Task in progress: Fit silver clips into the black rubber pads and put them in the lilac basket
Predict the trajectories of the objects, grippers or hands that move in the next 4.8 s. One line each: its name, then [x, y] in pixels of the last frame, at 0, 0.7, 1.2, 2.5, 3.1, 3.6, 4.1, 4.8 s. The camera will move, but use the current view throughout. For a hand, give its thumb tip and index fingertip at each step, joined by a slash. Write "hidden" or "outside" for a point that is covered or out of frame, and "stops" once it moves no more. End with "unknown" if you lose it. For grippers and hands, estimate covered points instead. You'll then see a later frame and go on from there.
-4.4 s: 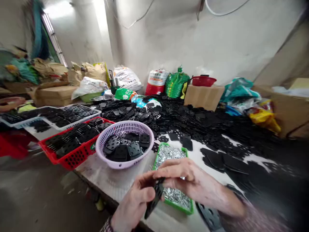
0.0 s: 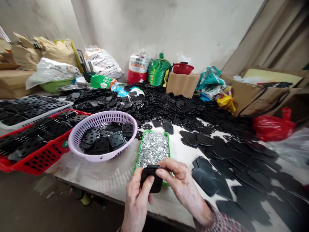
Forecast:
black rubber pad: [152, 179] [138, 171] [149, 173] [166, 176] [169, 178] [166, 177] [168, 178] [168, 185]
left hand: [153, 175]/[153, 176] [136, 166]/[137, 163] [148, 167]/[149, 164] [170, 173]/[166, 167] [171, 175]/[168, 170] [169, 173]/[166, 167] [171, 175]/[164, 167] [162, 171]/[163, 166]
right hand: [157, 168]/[157, 176] [152, 166]/[153, 170] [158, 159]/[159, 162] [174, 163]/[173, 168] [175, 160]/[173, 165] [176, 162]/[170, 160] [181, 165]/[172, 150] [174, 166]/[173, 167]

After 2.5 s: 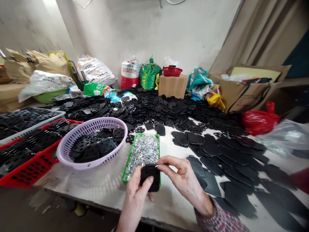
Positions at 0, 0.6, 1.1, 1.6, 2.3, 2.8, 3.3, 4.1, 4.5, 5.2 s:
black rubber pad: [151, 178] [153, 179] [151, 179] [152, 179] [152, 186] [140, 180] [137, 184] [145, 188] [145, 186] [144, 181]
left hand: [153, 174]/[152, 169] [155, 176]/[154, 171] [153, 175]/[152, 169] [155, 176]/[151, 169] [147, 173]/[150, 168] unknown
right hand: [157, 164]/[156, 169] [158, 161]/[157, 166] [159, 163]/[154, 161] [164, 165]/[156, 152] [156, 167]/[155, 169] [143, 170]/[140, 168] [153, 174]/[153, 174] [149, 166]/[147, 159] [152, 168]/[149, 157] [151, 167]/[149, 168]

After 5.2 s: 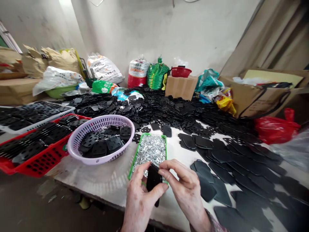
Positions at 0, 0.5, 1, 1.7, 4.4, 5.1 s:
black rubber pad: [154, 182] [152, 179] [150, 183] [150, 187] [114, 129] hidden
left hand: [163, 181]/[152, 164] [162, 186]/[155, 164] [159, 178]/[151, 164] [158, 182]/[155, 166] [124, 175]/[126, 168] [135, 169]/[132, 162]
right hand: [162, 169]/[161, 169] [165, 171]/[157, 181] [161, 167]/[158, 169] [162, 174]/[152, 174] [119, 123]/[116, 124] [202, 165]/[201, 170]

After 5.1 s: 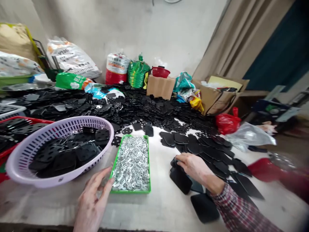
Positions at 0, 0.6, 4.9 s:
black rubber pad: [181, 180] [175, 178] hidden
left hand: [112, 179]/[110, 170] [120, 185]/[121, 173] unknown
right hand: [180, 160]/[179, 165] [179, 183]/[174, 174] [148, 127]/[145, 125]

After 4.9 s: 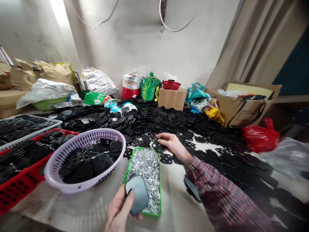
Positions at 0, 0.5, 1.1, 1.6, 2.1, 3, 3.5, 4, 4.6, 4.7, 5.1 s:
black rubber pad: hidden [150, 185] [152, 192] [157, 204] [128, 197] [142, 204] [144, 204] [151, 205] [150, 204] [150, 204] [144, 217]
black perforated plate: [159, 146] [154, 186] [154, 193] [157, 202] [127, 195] [142, 202] [144, 203] [151, 203] [150, 202] [150, 203] [143, 217]
right hand: [159, 141]/[156, 138] [153, 175]/[147, 170] [163, 187]/[163, 199] [164, 194]/[160, 191] [155, 177]/[151, 178] [150, 187]/[145, 179] [158, 182]/[152, 184] [158, 184]/[157, 183] [158, 187]/[156, 188] [158, 189]/[154, 185] [149, 195]/[141, 182]

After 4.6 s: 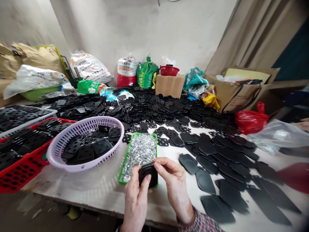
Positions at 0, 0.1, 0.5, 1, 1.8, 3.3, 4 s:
black rubber pad: [148, 177] [148, 177] [142, 187] [129, 180] [140, 178] [132, 187] [81, 185]
black perforated plate: [148, 175] [148, 176] [142, 187] [130, 180] [141, 177] [133, 186] [82, 185]
left hand: [153, 176]/[147, 168] [151, 174]/[146, 165] [133, 177]/[138, 170] [130, 172]/[127, 161] [146, 172]/[137, 160] [141, 174]/[141, 163] [86, 166]/[101, 166]
right hand: [155, 163]/[153, 164] [155, 165]/[152, 162] [147, 170]/[140, 160] [147, 163]/[146, 167] [145, 164]/[142, 163] [145, 171]/[132, 168] [82, 166]/[75, 174]

